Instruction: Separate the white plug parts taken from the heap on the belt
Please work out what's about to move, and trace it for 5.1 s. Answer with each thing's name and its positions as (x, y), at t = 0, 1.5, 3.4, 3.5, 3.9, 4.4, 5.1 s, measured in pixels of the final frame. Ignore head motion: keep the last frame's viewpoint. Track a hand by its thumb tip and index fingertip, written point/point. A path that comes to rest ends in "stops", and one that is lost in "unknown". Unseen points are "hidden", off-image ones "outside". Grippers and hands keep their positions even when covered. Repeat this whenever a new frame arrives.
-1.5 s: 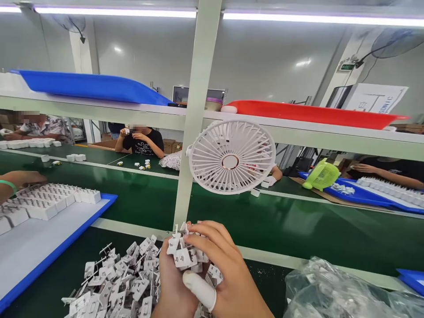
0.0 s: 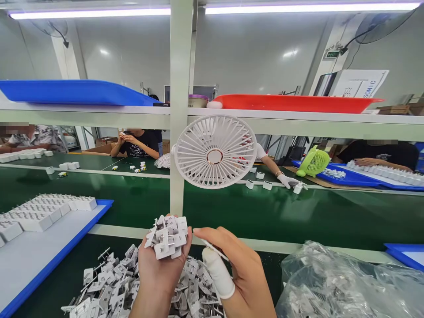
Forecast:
bunch of white plug parts: (167, 237) (156, 232) (184, 245) (182, 244) (176, 241) (159, 235) (157, 235)
white plug part: hidden hidden (209, 235) (216, 233) (214, 230) (210, 232) (204, 245)
left hand: (162, 230)/(163, 218) (149, 229)/(150, 212) (185, 232)/(184, 232) unknown
right hand: (206, 247)/(192, 235) (218, 275)/(200, 276) (214, 230)/(210, 230) (225, 226)/(219, 228) (223, 221)/(221, 223) (217, 224)/(219, 228) (211, 239)/(209, 247)

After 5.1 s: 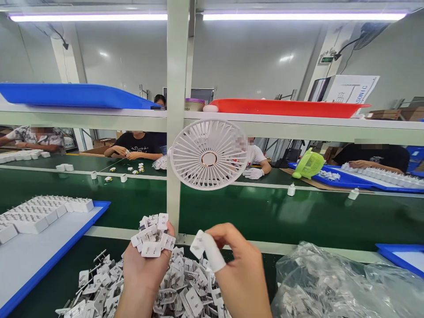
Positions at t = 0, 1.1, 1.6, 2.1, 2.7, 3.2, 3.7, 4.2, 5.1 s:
bunch of white plug parts: (153, 236) (156, 239) (157, 239) (159, 238) (156, 236) (166, 239) (167, 238) (162, 238) (158, 240)
white plug part: hidden (168, 246) (171, 242) (189, 236) hidden hidden hidden hidden hidden
white plug part: hidden hidden hidden (159, 252) (156, 250) (168, 257) (169, 256) (184, 249) (184, 244)
left hand: (147, 232)/(146, 214) (155, 236)/(153, 208) (157, 235)/(157, 212) (152, 233)/(150, 211) (152, 231)/(151, 217) (166, 232)/(166, 223) (166, 229)/(165, 227) (160, 232)/(158, 224) (155, 235)/(156, 217)
right hand: (205, 239)/(203, 247) (175, 258)/(178, 260) (182, 252)/(181, 258) (197, 234)/(195, 251) (215, 271)/(211, 280) (179, 258)/(176, 259) (182, 255)/(179, 263) (188, 248)/(195, 256) (183, 251)/(183, 242)

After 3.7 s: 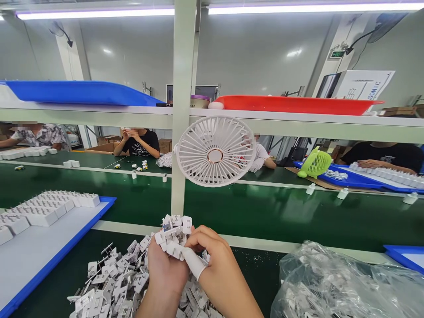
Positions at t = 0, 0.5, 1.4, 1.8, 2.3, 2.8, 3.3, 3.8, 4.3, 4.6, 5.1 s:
bunch of white plug parts: (173, 234) (169, 233) (165, 235) (165, 237) (163, 235) (165, 237) (161, 231) (160, 227) (176, 235) (184, 241) (176, 238)
white plug part: (176, 251) (191, 245) (190, 240) (190, 243) (187, 241) (189, 243) (190, 243) hidden hidden hidden hidden
left hand: (172, 225)/(171, 223) (166, 228)/(164, 220) (162, 231)/(162, 213) (162, 232)/(163, 220) (160, 230)/(160, 213) (162, 232)/(163, 214) (156, 226)/(153, 216) (156, 221)/(153, 215) (171, 226)/(171, 220) (180, 229)/(181, 222) (175, 230)/(175, 219)
right hand: (188, 250)/(186, 257) (195, 244)/(202, 251) (189, 246)/(189, 237) (185, 244)/(190, 241) (193, 250)/(186, 239) (194, 248)/(188, 244) (199, 251)/(189, 248) (203, 267)/(185, 257) (200, 236)/(192, 224) (202, 240)/(191, 219) (245, 215)/(230, 205)

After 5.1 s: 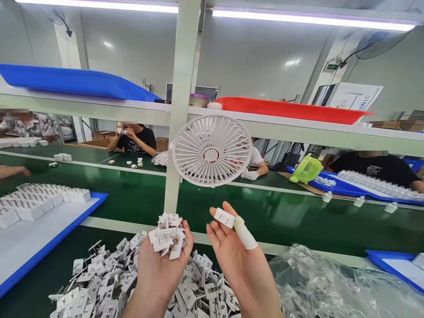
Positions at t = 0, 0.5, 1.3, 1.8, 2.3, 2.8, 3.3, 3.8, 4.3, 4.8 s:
bunch of white plug parts: (168, 236) (153, 230) (173, 238) (190, 259) (191, 259) (188, 254) (172, 243) (143, 231) (171, 241) (194, 255)
white plug part: (225, 218) (214, 230) hidden hidden hidden hidden hidden hidden hidden hidden
white plug part: hidden hidden hidden hidden (193, 237) (205, 236) (220, 226) hidden hidden hidden
left hand: (167, 228)/(168, 217) (154, 225)/(155, 209) (173, 227)/(175, 218) (192, 244)/(192, 230) (194, 242)/(192, 233) (186, 238)/(189, 230) (170, 227)/(174, 218) (144, 219)/(148, 206) (170, 224)/(174, 217) (193, 233)/(195, 231)
right hand: (237, 215)/(224, 204) (217, 228)/(207, 223) (205, 232)/(195, 223) (206, 245)/(194, 235) (206, 243)/(197, 234) (208, 238)/(202, 225) (223, 223)/(218, 216) (186, 252)/(178, 244) (206, 232)/(195, 225) (208, 236)/(203, 231)

